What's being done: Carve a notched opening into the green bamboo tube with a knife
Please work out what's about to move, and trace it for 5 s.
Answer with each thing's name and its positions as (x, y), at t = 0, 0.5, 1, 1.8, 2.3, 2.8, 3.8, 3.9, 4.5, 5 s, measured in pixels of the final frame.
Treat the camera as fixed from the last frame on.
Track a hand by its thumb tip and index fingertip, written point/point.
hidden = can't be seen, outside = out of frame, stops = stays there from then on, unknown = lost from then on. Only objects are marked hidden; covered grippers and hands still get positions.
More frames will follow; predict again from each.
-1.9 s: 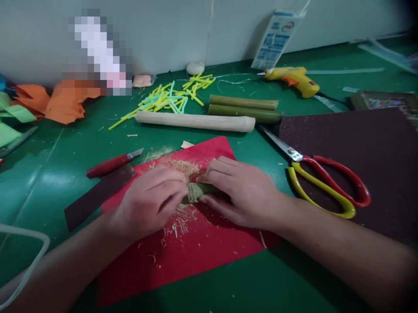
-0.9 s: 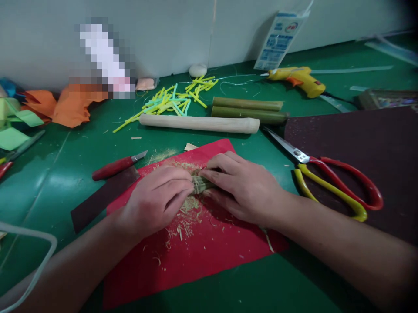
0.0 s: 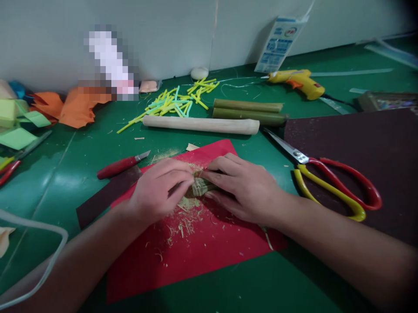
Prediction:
short green bamboo tube: (204, 187) (205, 187) (207, 188) (205, 188) (205, 187) (204, 188) (218, 188) (218, 189) (216, 183) (212, 189)
left hand: (191, 186)/(197, 188) (193, 189)/(199, 190) (194, 190)/(200, 191) (192, 191)/(199, 191) (191, 193)/(197, 192) (187, 182)/(192, 182) (197, 195)/(203, 194) (198, 196)/(205, 194) (197, 191)/(201, 189) (186, 178)/(191, 174)
right hand: (210, 191)/(200, 178) (211, 192)/(200, 180) (210, 192)/(201, 179) (211, 191)/(202, 181) (211, 192)/(202, 181) (210, 192)/(200, 179) (226, 194)/(224, 189) (225, 194)/(225, 188) (225, 195)/(218, 185) (218, 202)/(207, 179)

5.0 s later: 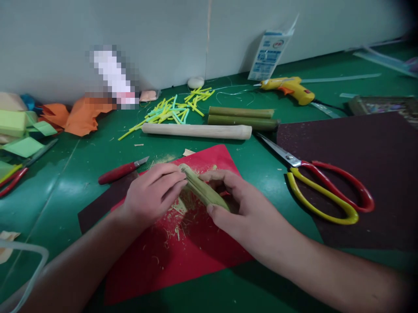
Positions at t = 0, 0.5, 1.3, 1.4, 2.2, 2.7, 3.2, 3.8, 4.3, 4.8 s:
short green bamboo tube: (206, 192) (210, 195) (210, 194) (210, 194) (208, 191) (210, 195) (207, 205) (213, 206) (221, 211) (207, 216)
left hand: (182, 183)/(187, 178) (185, 187)/(193, 182) (190, 189)/(193, 188) (190, 188)/(192, 187) (192, 191)/(192, 196) (188, 186)/(192, 182) (184, 180)/(190, 176) (187, 182)/(193, 179) (188, 182)/(195, 179) (180, 177)/(187, 172)
right hand: (212, 205)/(201, 183) (213, 203)/(203, 185) (211, 202)/(202, 190) (211, 203)/(203, 191) (212, 203)/(202, 189) (211, 204)/(205, 188) (215, 206)/(200, 183) (207, 182)/(203, 168) (211, 175)/(213, 169) (209, 168)/(199, 165)

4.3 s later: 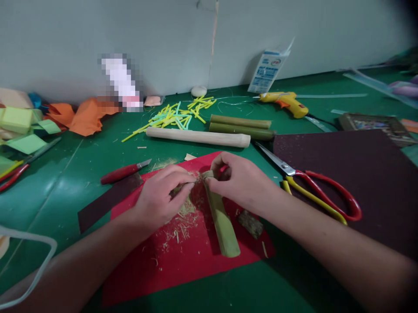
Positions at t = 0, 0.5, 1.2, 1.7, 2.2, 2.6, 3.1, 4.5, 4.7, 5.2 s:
short green bamboo tube: (220, 215) (208, 217) (196, 195) (195, 202) (203, 199) (206, 197) (203, 197) (206, 198) (210, 195) (205, 196)
small dark flat blade: (178, 189) (168, 184) (178, 203) (178, 202) hidden hidden hidden hidden hidden hidden
left hand: (190, 185)/(196, 182) (183, 180)/(190, 176) (194, 196)/(200, 195) (194, 195)/(200, 196) (196, 202)/(204, 204) (202, 197)/(206, 202) stops
right hand: (211, 180)/(213, 174) (211, 173)/(201, 169) (204, 196)/(202, 184) (213, 203)/(208, 191) (213, 203)/(207, 191) (211, 201)/(207, 192) stops

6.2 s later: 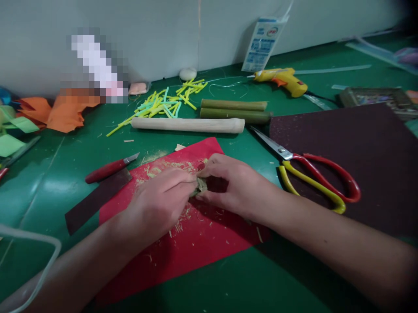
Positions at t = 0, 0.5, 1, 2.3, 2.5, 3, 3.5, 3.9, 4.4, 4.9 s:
short green bamboo tube: (199, 187) (201, 189) (202, 189) (198, 193) (201, 193) (205, 194) (202, 192) (203, 192) (198, 194) (206, 189)
left hand: (194, 190)/(199, 191) (193, 192)/(203, 194) (193, 191)/(200, 194) (188, 199)/(196, 202) (194, 198)/(202, 202) (195, 197)/(198, 205) (193, 198)/(198, 205) (193, 197)/(200, 201) (193, 195)/(199, 201) (194, 197)/(201, 204)
right hand: (202, 192)/(200, 185) (202, 194)/(203, 191) (203, 194)/(204, 192) (206, 202)/(201, 189) (205, 201)/(201, 192) (203, 202)/(202, 193) (203, 203)/(203, 194) (205, 199)/(202, 191) stops

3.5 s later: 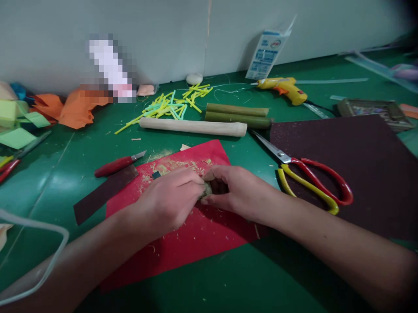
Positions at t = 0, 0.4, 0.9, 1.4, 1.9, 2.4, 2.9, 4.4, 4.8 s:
left hand: (197, 195)/(201, 201) (197, 194)/(203, 198) (197, 192)/(202, 198) (198, 194)/(204, 200) (199, 193)/(202, 200) (198, 193)/(201, 200) (196, 193)/(202, 199) (194, 193)/(202, 190) (198, 192)/(204, 191)

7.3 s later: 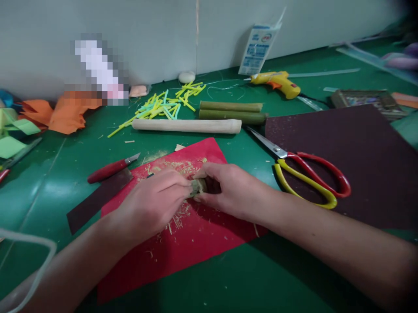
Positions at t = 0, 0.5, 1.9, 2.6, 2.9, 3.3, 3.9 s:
short green bamboo tube: (194, 188) (178, 193) (184, 173) stops
small dark flat blade: hidden (156, 183) hidden (157, 173) (158, 155) (160, 161) (164, 171)
left hand: (186, 192)/(193, 194) (171, 181)/(179, 179) (171, 177)/(178, 172) (165, 168)/(170, 161) (161, 160)/(162, 149) (161, 161)/(165, 155) (174, 171)/(176, 164)
right hand: (199, 194)/(200, 186) (203, 195)/(200, 182) (194, 198)/(208, 187) (202, 192)/(201, 174) (202, 191)/(198, 173) stops

